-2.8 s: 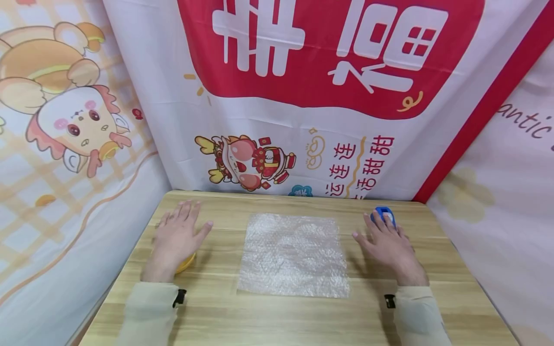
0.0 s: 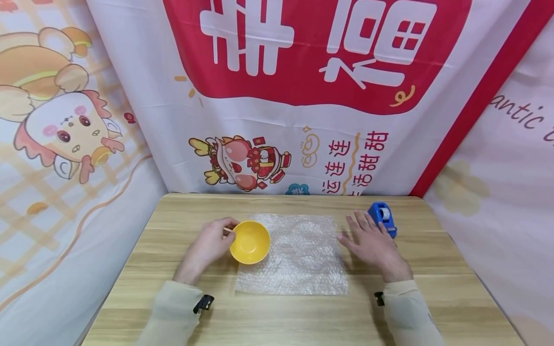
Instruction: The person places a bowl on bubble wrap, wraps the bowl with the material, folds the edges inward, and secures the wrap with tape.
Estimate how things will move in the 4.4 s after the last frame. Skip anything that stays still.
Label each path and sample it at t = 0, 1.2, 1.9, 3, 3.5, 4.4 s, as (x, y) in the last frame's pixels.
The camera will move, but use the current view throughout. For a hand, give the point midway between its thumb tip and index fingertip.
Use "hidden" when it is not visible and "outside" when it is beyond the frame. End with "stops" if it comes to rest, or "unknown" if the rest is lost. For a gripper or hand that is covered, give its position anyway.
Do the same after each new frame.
yellow bowl: (249, 242) (289, 246) stops
left hand: (235, 229) (274, 233) (288, 238) (291, 243) stops

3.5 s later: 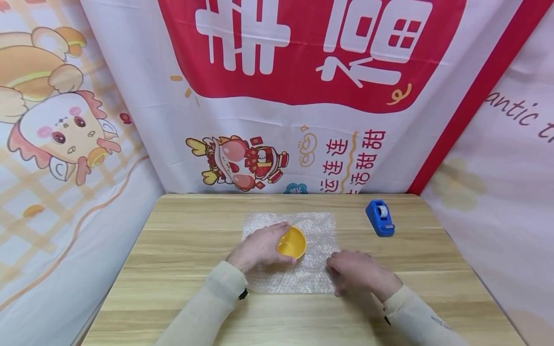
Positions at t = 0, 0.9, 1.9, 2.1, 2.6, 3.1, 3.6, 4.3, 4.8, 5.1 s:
left hand: (290, 242) (289, 242) (289, 242) (287, 242) (286, 232) (289, 231) (276, 233) (271, 237) (284, 261) (283, 264)
right hand: (330, 285) (327, 265) (315, 237) (309, 232) (301, 228) (295, 227) (291, 246) (288, 254) stops

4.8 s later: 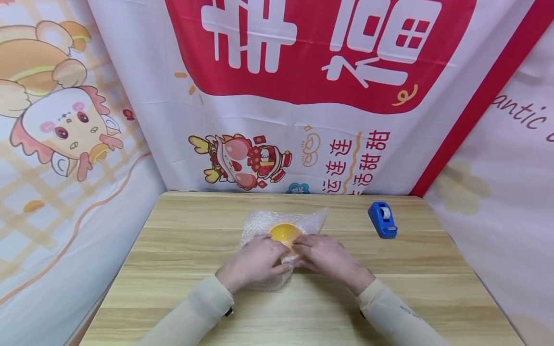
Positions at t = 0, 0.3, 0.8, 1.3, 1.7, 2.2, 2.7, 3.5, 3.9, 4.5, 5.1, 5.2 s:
right hand: (289, 255) (291, 254) (309, 223) (319, 213) (316, 210) (314, 209) (316, 209) (313, 203) (316, 206) (315, 207) (310, 197) (307, 198)

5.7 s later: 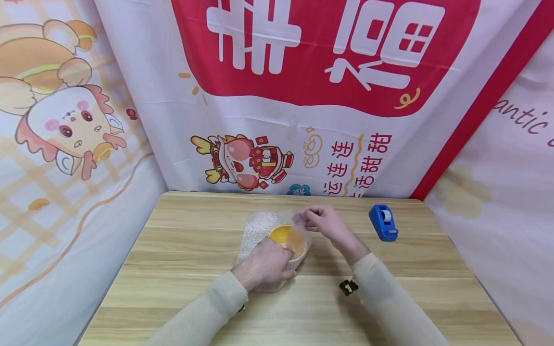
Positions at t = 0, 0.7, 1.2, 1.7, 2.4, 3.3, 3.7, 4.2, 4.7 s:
left hand: (287, 269) (286, 267) (280, 266) (272, 251) (250, 223) (245, 218) (246, 216) (252, 220) (253, 218)
right hand: (295, 213) (286, 233) (280, 240) (282, 246) (285, 260) (284, 259) (284, 259) (285, 258) (287, 254)

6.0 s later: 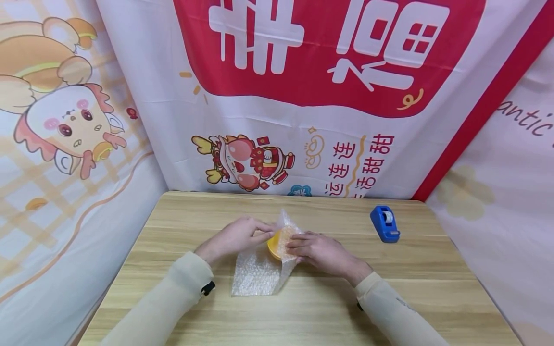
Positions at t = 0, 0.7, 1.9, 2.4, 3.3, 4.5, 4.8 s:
left hand: (272, 233) (281, 245) (280, 246) (271, 258) (263, 252) (251, 273) (260, 262)

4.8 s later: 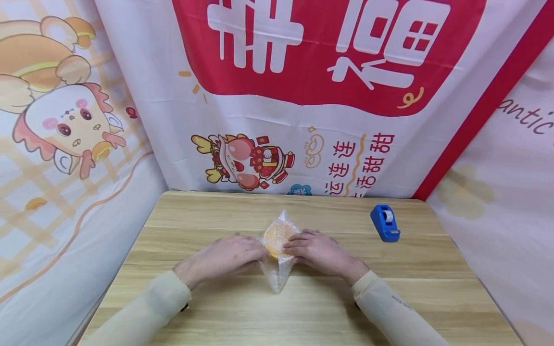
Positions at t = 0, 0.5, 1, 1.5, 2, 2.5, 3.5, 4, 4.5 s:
left hand: (260, 262) (268, 247) (272, 237) (275, 238) (278, 242) (277, 247) (270, 255) stops
right hand: (283, 255) (282, 255) (282, 256) (284, 254) (285, 255) (283, 255) (315, 219) (356, 212) (385, 220)

